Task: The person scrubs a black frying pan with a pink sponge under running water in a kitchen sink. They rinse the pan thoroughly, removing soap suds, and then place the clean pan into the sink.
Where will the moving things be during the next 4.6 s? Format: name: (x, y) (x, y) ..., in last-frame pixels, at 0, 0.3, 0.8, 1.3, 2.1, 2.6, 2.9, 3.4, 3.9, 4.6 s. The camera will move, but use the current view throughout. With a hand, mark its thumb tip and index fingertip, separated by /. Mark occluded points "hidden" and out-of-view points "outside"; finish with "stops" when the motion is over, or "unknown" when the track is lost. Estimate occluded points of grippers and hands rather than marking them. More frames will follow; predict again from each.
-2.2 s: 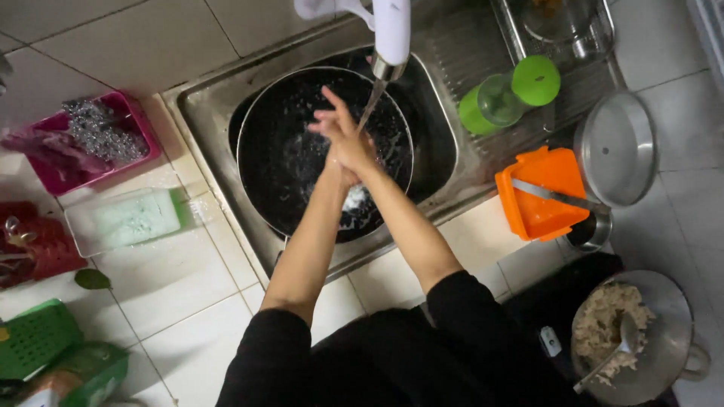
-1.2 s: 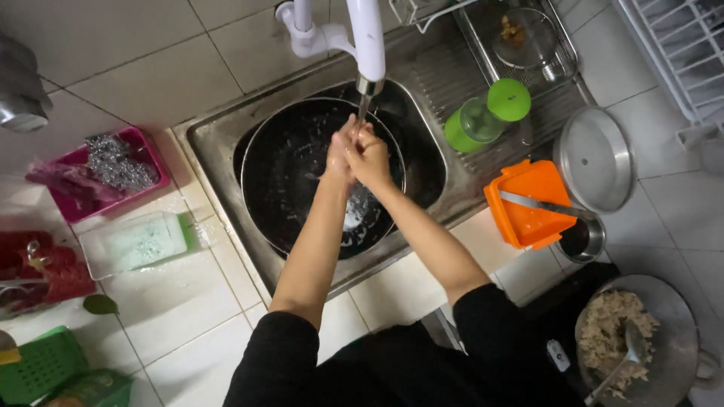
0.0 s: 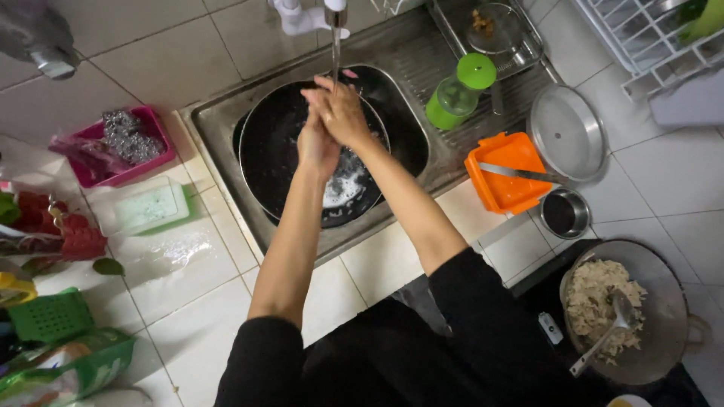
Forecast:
black frying pan: (315, 155) (314, 156) (317, 151) (298, 146) (360, 133) (365, 97) (359, 144) (343, 143) (338, 132) (319, 131)
left hand: (316, 109)/(331, 103) (298, 237)/(274, 224) (311, 256)/(306, 262) (304, 288)/(306, 279) (320, 284)/(310, 290) (295, 222)/(280, 211) (288, 262)/(273, 252) (302, 259)/(283, 268) (304, 243)/(285, 248) (279, 234)/(273, 234)
right hand: (310, 100)/(299, 88) (313, 90)/(319, 102) (316, 130)/(313, 116) (365, 153)/(374, 148) (431, 132)/(421, 103) (448, 132)/(461, 102) (406, 132)/(416, 119) (302, 61)/(299, 66) (300, 84)/(281, 88) (315, 82)/(298, 87)

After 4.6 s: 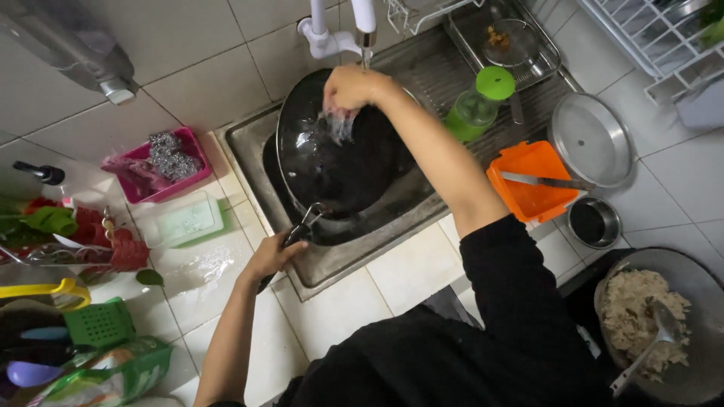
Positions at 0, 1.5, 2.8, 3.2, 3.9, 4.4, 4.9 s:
black frying pan: (342, 147) (306, 199) (329, 167) (343, 170) (339, 162) stops
left hand: (307, 245)/(301, 245) (262, 322)/(267, 312) (305, 271)/(302, 274) (313, 269)/(310, 271) (300, 248)/(290, 247) (296, 244)/(280, 242) (298, 244)/(277, 244)
right hand: (341, 101)/(325, 106) (358, 116)/(358, 127) (331, 123)/(327, 127) (343, 137)/(332, 137) (343, 116)/(351, 133) (366, 219)/(358, 209) (351, 192)/(354, 165)

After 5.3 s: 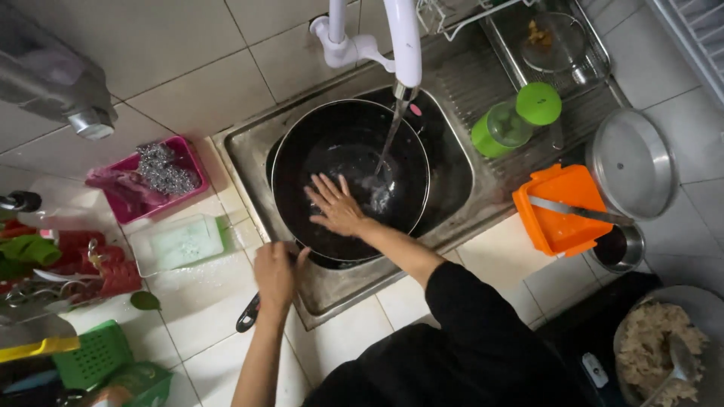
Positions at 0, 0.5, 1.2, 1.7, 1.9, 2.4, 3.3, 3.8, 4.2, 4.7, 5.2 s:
black frying pan: (351, 180) (349, 181) (349, 181) (349, 181) (349, 181) (349, 181) (349, 181) (349, 181) (349, 181) (359, 191) (351, 196)
steel wool scrubber: (165, 171) (165, 171) (165, 171) (165, 171) (165, 171) (165, 171) (165, 171) (165, 171) (165, 171) (171, 184) (341, 174)
left hand: (310, 254)/(288, 252) (365, 228)/(361, 209) (374, 222)/(356, 189) (378, 223)/(358, 188) (378, 222)/(358, 187) (378, 221)/(358, 187) (377, 221)/(357, 185) (376, 224)/(357, 188) (339, 245)/(340, 242) (335, 257)/(317, 238) (330, 260)/(320, 245)
right hand: (311, 216)/(310, 182) (385, 223)/(385, 213) (352, 138)/(350, 124) (360, 145)/(362, 131) (360, 144)/(362, 130) (373, 134)/(354, 120) (372, 136)/(357, 121) (370, 138)/(356, 123) (332, 177)/(341, 176) (175, 184)/(173, 181) (338, 183)/(341, 168)

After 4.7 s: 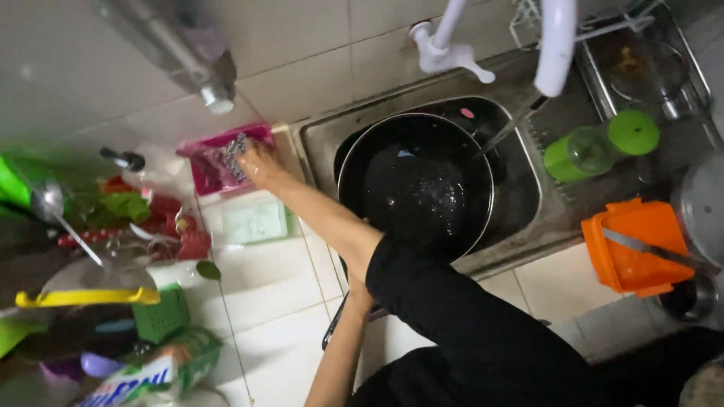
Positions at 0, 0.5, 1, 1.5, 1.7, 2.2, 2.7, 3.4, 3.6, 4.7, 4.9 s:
steel wool scrubber: (241, 156) (401, 170) (377, 144) (375, 148) (409, 130) (359, 148) (386, 137) (395, 125) (345, 153) (358, 145) (363, 195)
left hand: (383, 251)/(369, 230) (377, 253)/(369, 237) (382, 256)/(377, 253) (385, 256)/(380, 253) (383, 255)/(378, 251) stops
right hand: (244, 157)/(242, 154) (396, 179)/(402, 165) (385, 145)/(392, 142) (389, 143)/(391, 139) (398, 143)/(416, 134) (362, 161)/(376, 143) (389, 146)/(407, 139) (392, 137)/(392, 135) (350, 165)/(350, 163) (370, 152)/(364, 133) (374, 198)/(368, 191)

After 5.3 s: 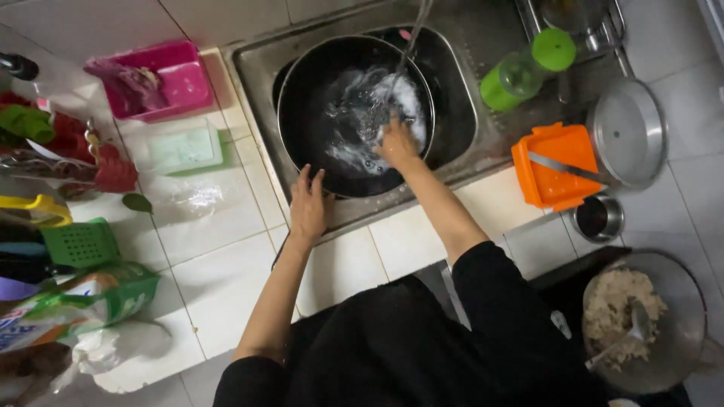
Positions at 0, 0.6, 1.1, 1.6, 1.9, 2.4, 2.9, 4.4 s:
steel wool scrubber: (385, 130) (390, 164) (322, 153) (356, 80) (354, 107) (359, 75) (329, 166) (301, 132)
left hand: (331, 193)/(320, 169) (321, 203)/(311, 179) stops
right hand: (372, 147)/(385, 128) (389, 173)/(389, 163) (325, 164)/(323, 157) (354, 99)/(353, 82) (360, 136)/(357, 114) (339, 97)/(348, 70) (333, 178)/(335, 172) (297, 127)/(290, 116)

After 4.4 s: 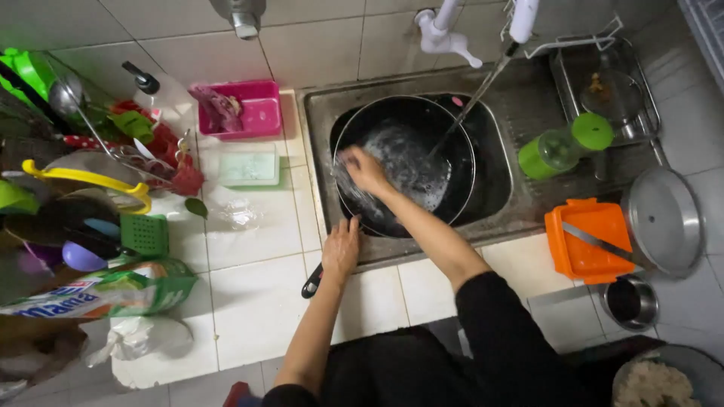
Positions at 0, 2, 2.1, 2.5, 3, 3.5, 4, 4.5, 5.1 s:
black frying pan: (405, 166) (459, 184) (456, 188) (420, 177) (431, 168) (429, 144) (434, 144) (419, 151) (423, 172)
steel wool scrubber: (346, 170) (233, 116) stops
left hand: (357, 233)/(358, 216) (376, 239)/(371, 231) (378, 241)/(373, 234) (354, 228)/(345, 216) (358, 220)/(348, 221) (374, 212)/(364, 218) (378, 198)/(371, 204) (365, 191)/(360, 189) (379, 208)/(368, 197)
right hand: (347, 164)/(343, 154) (514, 134)/(525, 139) (508, 142)/(520, 147) (487, 177)/(500, 173) (461, 105)/(460, 102) (425, 99)/(410, 92) (420, 116)/(405, 115) (408, 112)/(400, 108) (416, 122)/(420, 138)

